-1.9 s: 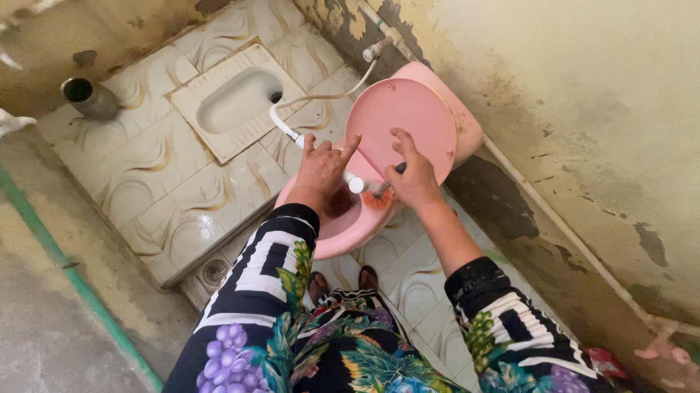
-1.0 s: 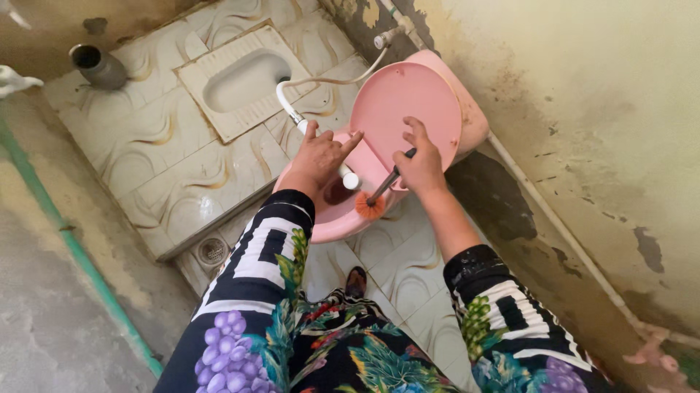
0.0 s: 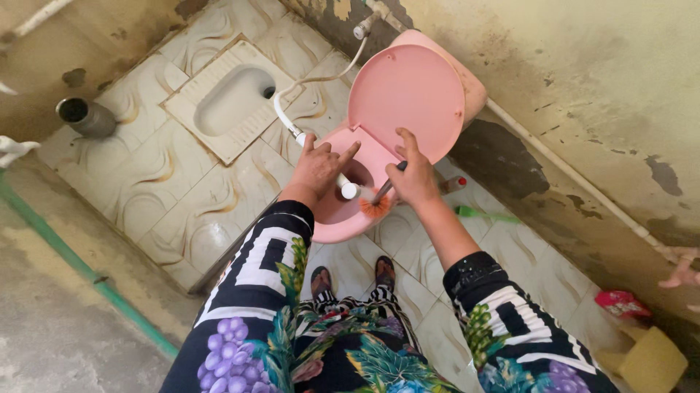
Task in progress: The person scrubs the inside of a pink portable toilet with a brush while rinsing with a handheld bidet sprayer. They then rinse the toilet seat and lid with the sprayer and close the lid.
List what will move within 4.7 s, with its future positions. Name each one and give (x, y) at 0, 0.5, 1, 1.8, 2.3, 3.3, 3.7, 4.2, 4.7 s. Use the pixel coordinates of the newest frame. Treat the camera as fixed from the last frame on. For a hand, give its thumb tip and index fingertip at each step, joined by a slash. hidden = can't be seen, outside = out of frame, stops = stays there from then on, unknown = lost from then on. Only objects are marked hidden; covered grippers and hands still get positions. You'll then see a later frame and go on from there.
toilet brush with orange bristles and dark handle: (386, 188) (370, 204) (348, 215) (344, 204) (332, 195) (331, 174) (328, 175) (328, 183) (337, 159)
white handheld bidet sprayer: (326, 166) (319, 171) (311, 177) (299, 185) (297, 189) (281, 172) (283, 170) (283, 163) (287, 149)
left hand: (331, 170)/(357, 142) (323, 174)/(350, 147) (320, 178)/(342, 157) (307, 187)/(331, 170) (303, 191)/(328, 173) (289, 175)/(310, 158) (291, 173)/(311, 157) (289, 166)/(313, 147) (291, 148)/(317, 125)
right hand: (391, 165)/(400, 127) (372, 180)/(382, 140) (360, 187)/(369, 154) (358, 181)/(362, 148) (352, 174)/(356, 146) (352, 166)/(350, 140) (344, 166)/(342, 141) (346, 171)/(344, 144) (354, 153)/(357, 124)

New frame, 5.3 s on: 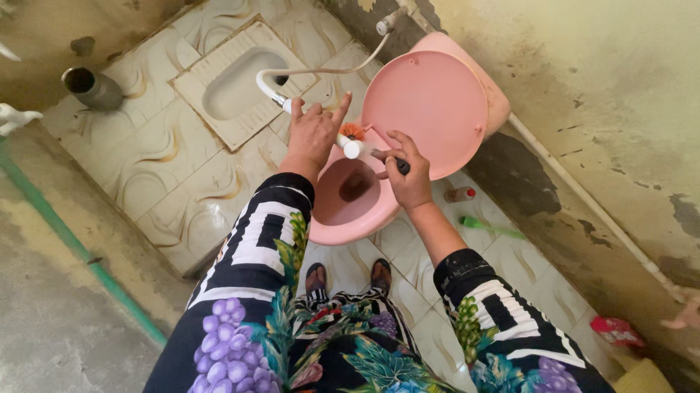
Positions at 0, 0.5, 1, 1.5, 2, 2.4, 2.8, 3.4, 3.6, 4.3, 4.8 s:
toilet brush with orange bristles and dark handle: (375, 152) (395, 141) (413, 140) (429, 132) (434, 138) (425, 156) (405, 181) (383, 183) (385, 170) (351, 167) (347, 167)
white handheld bidet sprayer: (322, 129) (334, 132) (343, 130) (357, 133) (363, 141) (354, 157) (344, 168) (334, 171) (328, 172) (305, 169) (306, 171)
left hand: (326, 123)/(348, 91) (337, 129)/(357, 98) (349, 130)/(367, 92) (361, 135)/(379, 99) (367, 141)/(384, 105) (362, 158)/(382, 125) (347, 168)/(368, 144) (339, 169)/(362, 146) (335, 171)/(356, 149) (312, 168)/(329, 146) (313, 169)/(327, 148)
right hand: (390, 156)/(390, 131) (405, 150)/(403, 123) (420, 141)/(412, 117) (439, 134)/(428, 111) (442, 136)/(430, 110) (435, 151)/(422, 129) (414, 172)/(403, 150) (386, 167)/(378, 141) (389, 156)/(382, 132) (350, 166)/(344, 145) (347, 164)/(342, 151)

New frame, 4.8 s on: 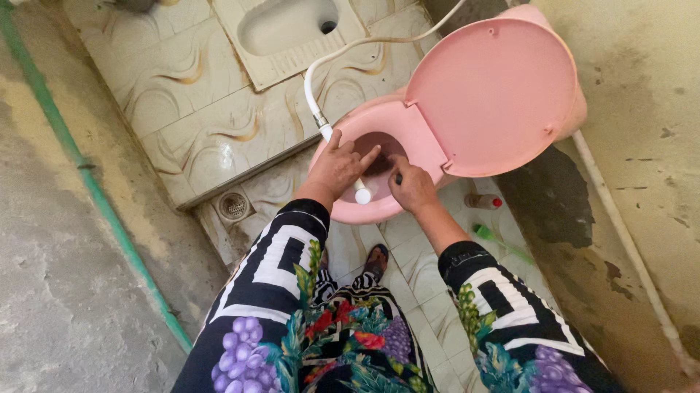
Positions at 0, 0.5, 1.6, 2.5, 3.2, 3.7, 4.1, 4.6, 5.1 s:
toilet brush with orange bristles and dark handle: (392, 172) (379, 179) (414, 146) (388, 174) (387, 154) (385, 155) (393, 157) (388, 139) (382, 149)
left hand: (353, 165)/(376, 146) (343, 165)/(365, 146) (341, 163)/(365, 139) (341, 176)/(363, 142) (337, 162)/(360, 144) stops
right hand: (392, 169)/(391, 153) (382, 171)/(382, 152) (452, 154)/(463, 145) (411, 160)/(405, 145) (401, 151)/(421, 118) (400, 152)/(419, 119) (397, 161)/(400, 125) (395, 137)/(402, 109) (402, 134)/(405, 115)

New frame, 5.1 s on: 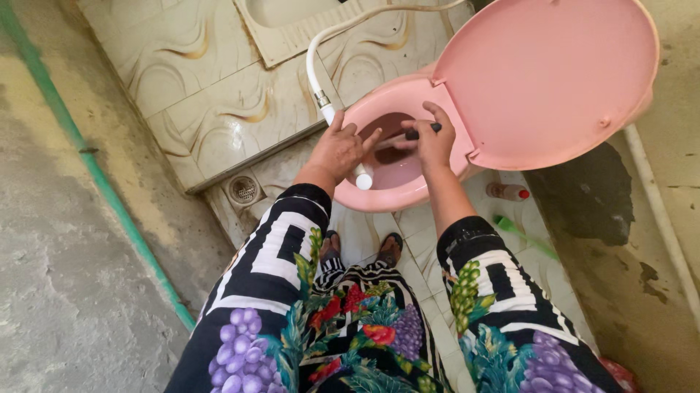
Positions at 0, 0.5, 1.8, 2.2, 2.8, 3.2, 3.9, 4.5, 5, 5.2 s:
toilet brush with orange bristles and dark handle: (397, 139) (401, 158) (405, 161) (390, 156) (413, 151) (405, 127) (416, 129) (412, 121) (411, 123) (419, 144)
right hand: (420, 123)/(423, 102) (421, 133)/(419, 123) (406, 146)/(411, 121) (401, 152)/(413, 119) (410, 138)/(414, 115) (404, 128)/(413, 82) (417, 128)/(429, 86) (418, 123)/(429, 86) (423, 116)/(434, 88) (420, 128)/(428, 103)

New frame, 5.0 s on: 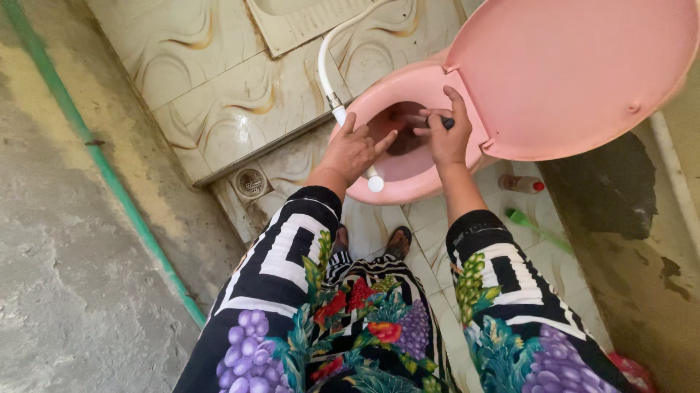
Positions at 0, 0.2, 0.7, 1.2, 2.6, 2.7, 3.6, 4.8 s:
toilet brush with orange bristles and dark handle: (421, 120) (429, 142) (438, 125) (430, 126) (437, 121) (442, 121) (414, 157) (578, 168)
white handheld bidet sprayer: (358, 150) (357, 150) (362, 118) (361, 113) (357, 134) (354, 127) (347, 145) (449, 135)
left hand: (363, 152)/(393, 131) (363, 150)/(394, 127) (365, 115)/(398, 85) (371, 107)/(398, 79) (367, 134)/(396, 108) (361, 128)/(391, 105) (354, 149)/(380, 133) (463, 153)/(497, 100)
right hand: (434, 113)/(446, 84) (430, 126)/(439, 99) (447, 129)/(453, 108) (454, 119)/(460, 100) (453, 119)/(461, 98) (451, 119)/(454, 102) (452, 140)/(451, 128) (596, 154)/(606, 134)

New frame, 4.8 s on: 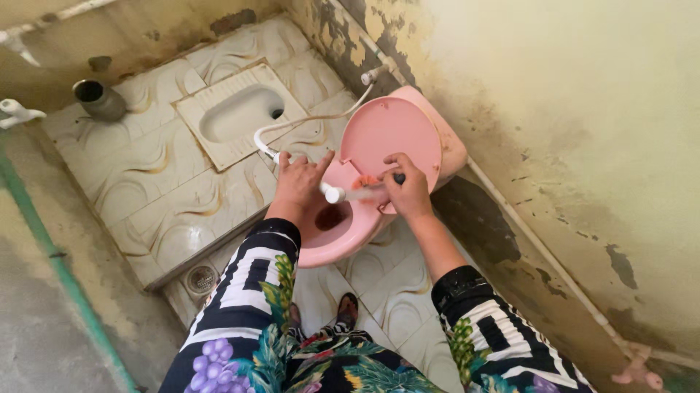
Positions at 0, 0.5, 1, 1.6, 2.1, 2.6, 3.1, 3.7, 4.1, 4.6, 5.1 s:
toilet brush with orange bristles and dark handle: (382, 181) (384, 180) (351, 169) (322, 173) (299, 186) (283, 189) (281, 190) (282, 183) (276, 196) (271, 196) (269, 193)
white handheld bidet sprayer: (307, 178) (314, 176) (301, 166) (263, 158) (252, 163) (247, 165) (245, 167) (242, 172) stops
left hand: (322, 190)/(331, 152) (337, 189)/(333, 148) (309, 178)/(326, 139) (270, 156)/(291, 135) (256, 162)/(279, 144) (253, 164)/(274, 145) (247, 169)/(271, 151) (248, 174)/(268, 156) (247, 169)/(271, 153) (248, 179)/(269, 166) (244, 193)/(265, 164)
right hand: (388, 171)/(386, 157) (389, 172)/(385, 164) (360, 167)/(359, 152) (335, 174)/(334, 163) (315, 183)/(315, 174) (300, 187)/(299, 181) (305, 185)/(304, 178) (299, 182)/(298, 171) (290, 186)/(289, 176) stops

